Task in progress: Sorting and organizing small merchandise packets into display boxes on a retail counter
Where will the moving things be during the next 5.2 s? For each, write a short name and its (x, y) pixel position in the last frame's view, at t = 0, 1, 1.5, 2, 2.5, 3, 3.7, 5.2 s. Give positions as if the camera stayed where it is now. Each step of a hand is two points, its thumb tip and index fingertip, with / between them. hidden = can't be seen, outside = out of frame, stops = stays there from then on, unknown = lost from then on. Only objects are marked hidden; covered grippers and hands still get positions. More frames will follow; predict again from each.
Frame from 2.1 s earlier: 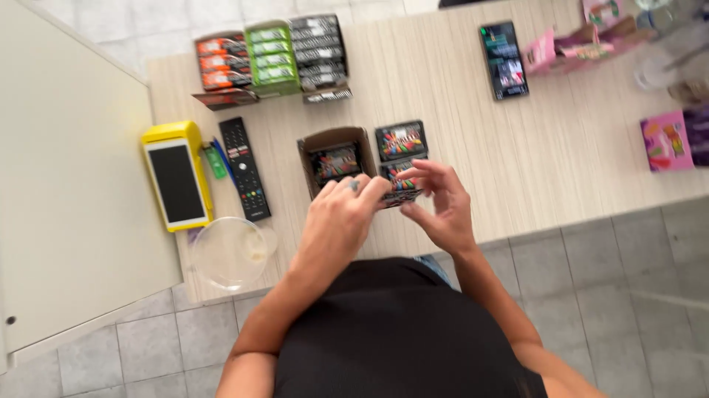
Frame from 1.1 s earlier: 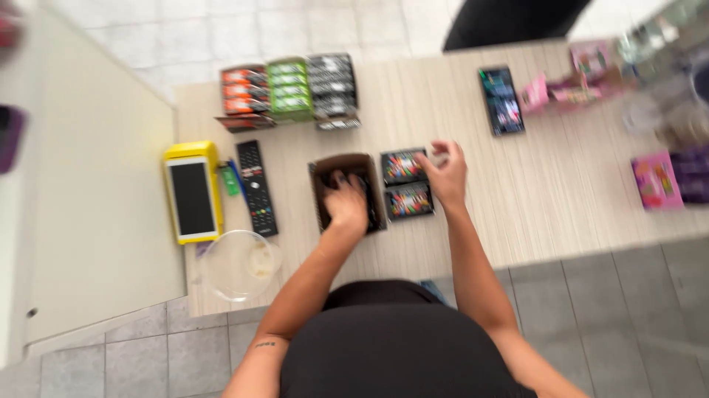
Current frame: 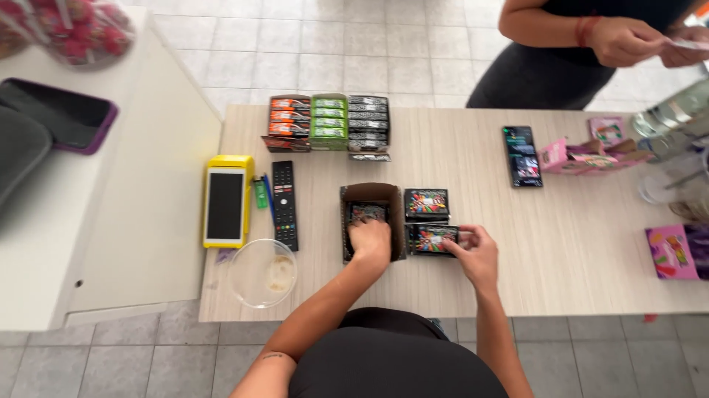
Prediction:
black Rocklets candy packet: (368, 217) (431, 240) (450, 195) (428, 207) (429, 207) (429, 207) (429, 207) (381, 208)
black Rocklets candy packet: hidden hidden hidden (376, 222) (363, 195) (428, 204) (373, 244) (379, 246)
left hand: (376, 228)/(373, 227) (394, 239)/(397, 227) (389, 213)/(383, 207) (374, 224)/(377, 210) (371, 228)/(382, 207) (376, 215)/(370, 194) (368, 254)/(366, 266) (361, 254)/(361, 268)
right hand: (441, 242)/(458, 228) (417, 247)/(434, 210) (467, 194)/(464, 183) (440, 200)/(444, 191) (438, 196)/(442, 192) (436, 204)/(454, 174) (388, 231)/(382, 233) (397, 200)/(391, 195)

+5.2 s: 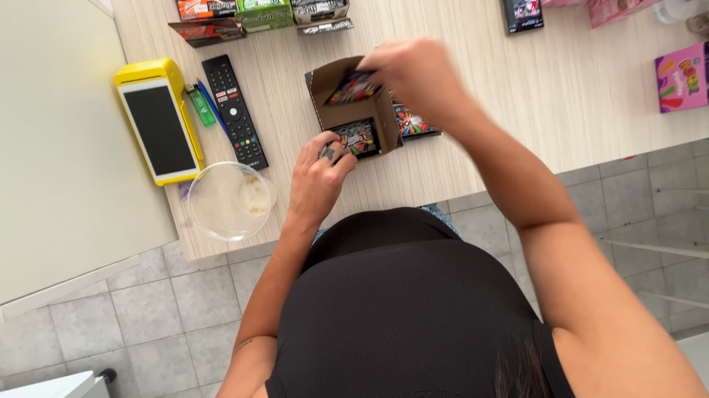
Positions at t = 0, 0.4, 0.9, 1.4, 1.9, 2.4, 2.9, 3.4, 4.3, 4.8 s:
black Rocklets candy packet: (404, 65) (404, 65) (404, 65) (404, 65) (404, 65) (400, 56) (357, 62) (343, 102) (349, 98) hidden
black Rocklets candy packet: (352, 88) (339, 109) (339, 109) (344, 103) (344, 103) (344, 103) (344, 103) hidden hidden hidden
black Rocklets candy packet: hidden (409, 84) (409, 84) (409, 84) (409, 84) (409, 84) (409, 84) (409, 84) (406, 75) (346, 74)
left hand: (340, 151)/(344, 168) (340, 150)/(344, 166) (339, 149)/(344, 165) (357, 158)/(347, 162) (340, 150)/(345, 167) (342, 150)/(346, 168) (340, 150)/(346, 168) (338, 148)/(346, 164) (358, 158)/(355, 161) (357, 151)/(355, 157)
right hand: (371, 75)/(361, 69) (346, 81)/(342, 91) (342, 95)/(343, 106) (344, 133)/(350, 141) (395, 36)/(395, 33) (399, 84)/(404, 44) (377, 52)/(375, 52) (358, 112)/(349, 114) (411, 81)/(421, 64) (367, 75)/(361, 80)

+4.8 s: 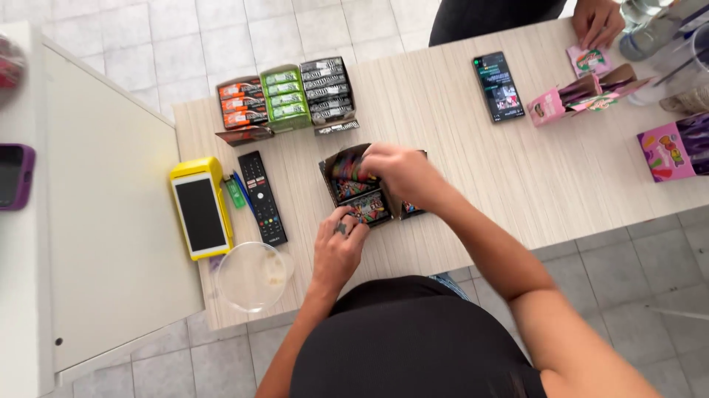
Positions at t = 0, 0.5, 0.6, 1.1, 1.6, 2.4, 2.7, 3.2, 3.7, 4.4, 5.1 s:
open cardboard display box: (360, 186) (358, 187) (359, 185) (345, 177) (346, 183) (351, 187) (352, 191) stops
black Rocklets candy packet: (412, 207) (412, 207) (412, 207) (412, 207) (415, 195) (352, 203) (355, 214) stops
black Rocklets candy packet: (352, 167) (345, 180) (346, 177) (342, 181) (342, 181) (342, 181) (342, 181) (342, 181) hidden hidden hidden
black Rocklets candy packet: hidden hidden hidden hidden hidden (410, 208) (410, 208) (411, 198) (343, 193) (350, 187) (350, 187)
black Rocklets candy packet: hidden (405, 166) (405, 166) (405, 166) (405, 166) (405, 166) (405, 166) (405, 166) (405, 166) (405, 166) (359, 162)
left hand: (365, 227)/(363, 233) (368, 226)/(362, 231) (367, 226)/(362, 231) (347, 215)/(351, 222) (345, 227)/(351, 230) (363, 248)/(369, 243) (364, 249)/(371, 249) (371, 254)/(375, 267) (369, 251)/(367, 269) (379, 251)/(375, 256) (346, 238)/(354, 240)
right hand: (370, 167)/(365, 171) (349, 179)/(351, 181) (352, 177)/(349, 178) (402, 139)/(394, 137) (417, 202)/(416, 179) (351, 210)/(343, 196) (375, 159)/(361, 160) (419, 199)/(422, 185) (355, 176)/(353, 180) (377, 141)/(367, 142) (374, 164)/(369, 150)

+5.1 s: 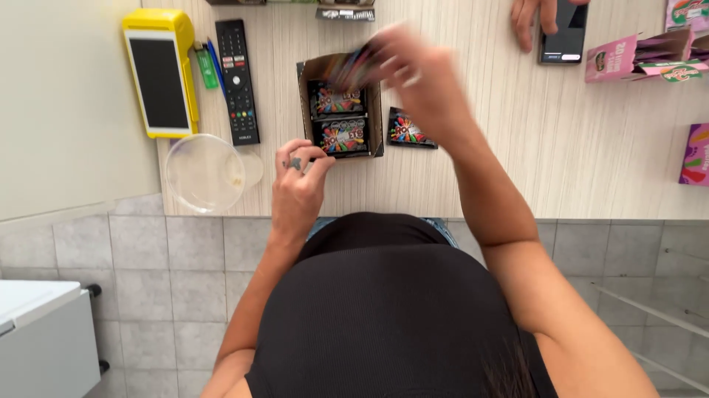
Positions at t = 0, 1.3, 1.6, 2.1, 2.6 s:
black Rocklets candy packet: (357, 66) (339, 85) (339, 85) (339, 85) hidden
black Rocklets candy packet: (411, 128) (401, 108) (412, 88) (402, 47) (335, 81)
left hand: (321, 156)/(330, 161) (333, 155)/(309, 125) stops
right hand: (375, 74)/(373, 52) (402, 93)/(412, 98) (424, 69)/(425, 79) (415, 50)/(400, 62) (333, 81)/(329, 84)

